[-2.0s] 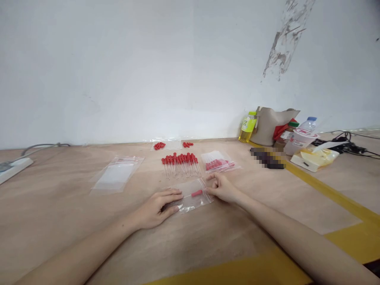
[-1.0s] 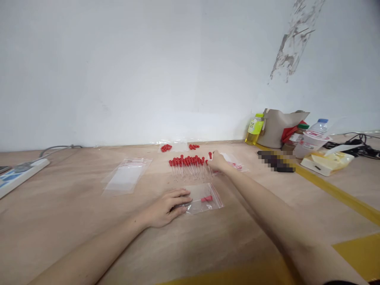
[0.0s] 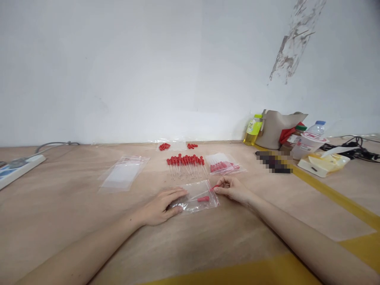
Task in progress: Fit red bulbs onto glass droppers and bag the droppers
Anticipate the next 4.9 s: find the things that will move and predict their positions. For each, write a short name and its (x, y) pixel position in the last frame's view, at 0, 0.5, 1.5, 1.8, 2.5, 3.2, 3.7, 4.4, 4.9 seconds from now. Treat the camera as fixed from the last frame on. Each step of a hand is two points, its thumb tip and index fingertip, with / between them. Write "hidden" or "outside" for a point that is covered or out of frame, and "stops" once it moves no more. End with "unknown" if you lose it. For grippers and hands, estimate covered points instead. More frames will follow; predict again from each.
glass dropper with red bulb: (207, 192) (195, 197) stops
glass dropper with red bulb: hidden hidden (208, 160) (222, 174) (218, 181) (195, 193) (195, 197) stops
glass dropper with red bulb: hidden hidden hidden hidden hidden (203, 167) (204, 167) (220, 170) (218, 180)
right hand: (214, 189)/(219, 187) (206, 190)/(207, 196) (207, 149)/(206, 155) (227, 159)/(229, 160) (224, 170)/(227, 173) (206, 188)/(206, 186) (206, 168)/(207, 166) (218, 168)/(220, 155) (219, 176)/(224, 174)

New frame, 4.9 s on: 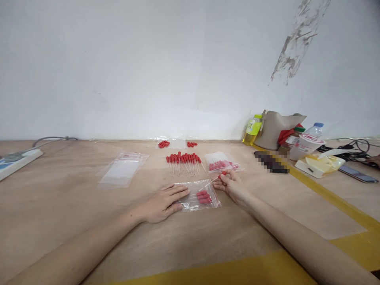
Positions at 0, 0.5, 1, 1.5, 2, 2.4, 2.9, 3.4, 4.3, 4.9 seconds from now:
clear zip bag: (197, 195) (194, 196) (197, 195) (197, 195) (196, 194) (197, 194) (199, 193) (199, 193) (199, 193) (220, 155)
glass dropper with red bulb: (217, 178) (202, 190) (196, 191) (195, 193) (195, 193) (195, 193) (195, 193) hidden hidden hidden
glass dropper with red bulb: hidden hidden hidden hidden (201, 165) (224, 164) (211, 180) (205, 184) (194, 189) hidden
left hand: (183, 206)/(192, 191) (183, 207)/(192, 190) (183, 207)/(192, 189) (183, 207)/(192, 193) (182, 208)/(191, 192) (183, 207)/(191, 192) (183, 206)/(191, 191) (182, 205)/(191, 189) (182, 206)/(191, 192) (145, 166)/(139, 157)
right hand: (218, 174)/(223, 173) (208, 189)/(207, 189) (208, 186)/(202, 186) (211, 179)/(211, 181) (201, 164)/(203, 155) (222, 163)/(228, 152) (219, 172)/(218, 176) (214, 184)/(213, 179) (204, 184)/(207, 188) (225, 153)/(226, 154)

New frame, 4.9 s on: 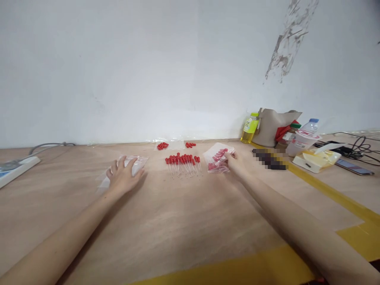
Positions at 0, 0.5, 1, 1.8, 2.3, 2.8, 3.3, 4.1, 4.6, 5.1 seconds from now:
clear zip bag: (123, 172) (126, 170) (165, 175) (182, 196) (188, 199) (191, 198) (190, 196) (195, 195) stops
glass dropper with red bulb: hidden hidden hidden (197, 164) (220, 172) (214, 180) (204, 196) (202, 199) (198, 202) (198, 202)
left hand: (145, 168)/(139, 160) (132, 175)/(126, 178) (162, 182)/(167, 174) (185, 217)/(190, 198) (183, 213)/(190, 195) (184, 212)/(191, 192) (185, 211)/(193, 192) (182, 208)/(190, 196) (182, 209)/(190, 198) (182, 210)/(192, 199)
right hand: (223, 152)/(225, 153) (217, 162)/(227, 159) (209, 163)/(208, 163) (196, 158)/(199, 159) (221, 163)/(224, 159) (215, 176)/(221, 173) (209, 199)/(212, 192) (210, 196)/(212, 195) (211, 185)/(213, 183) unknown

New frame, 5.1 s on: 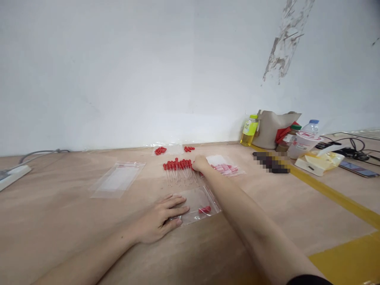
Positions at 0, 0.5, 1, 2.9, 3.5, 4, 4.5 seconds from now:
glass dropper with red bulb: hidden (227, 172) (212, 193) (196, 208) stops
glass dropper with red bulb: hidden hidden hidden (220, 172) (220, 185) (226, 183) (212, 189)

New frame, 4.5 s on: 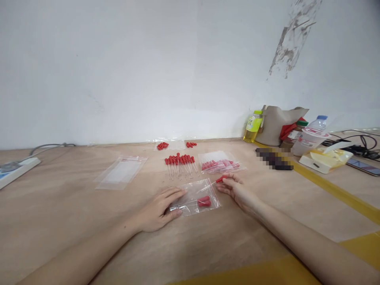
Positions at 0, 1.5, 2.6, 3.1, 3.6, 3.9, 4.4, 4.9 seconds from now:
glass dropper with red bulb: (213, 184) (195, 197) hidden hidden hidden hidden hidden hidden
glass dropper with red bulb: hidden (199, 161) (206, 186) (195, 193) (191, 192) stops
glass dropper with red bulb: hidden hidden hidden hidden hidden (192, 165) (225, 164) (217, 177)
right hand: (223, 179)/(225, 177) (198, 164)/(196, 161) (212, 183)/(213, 183) (207, 187)/(207, 189) (203, 165)/(201, 164) (193, 167)/(191, 164) (220, 165)/(227, 151) (217, 174)/(222, 169)

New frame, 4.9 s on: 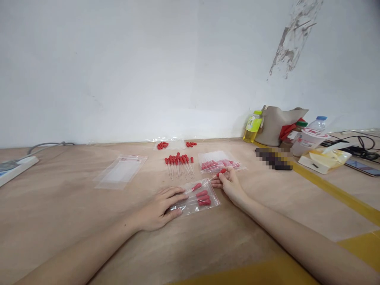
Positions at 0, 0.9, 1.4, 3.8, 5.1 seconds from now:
clear zip bag: (195, 196) (195, 197) (196, 197) (223, 161) (223, 161)
clear zip bag: hidden (122, 171) (122, 171) (193, 201) (192, 200)
glass dropper with red bulb: (217, 177) (195, 191) hidden hidden hidden
right hand: (217, 174)/(222, 169) (208, 187)/(205, 185) (206, 188)/(212, 192) unknown

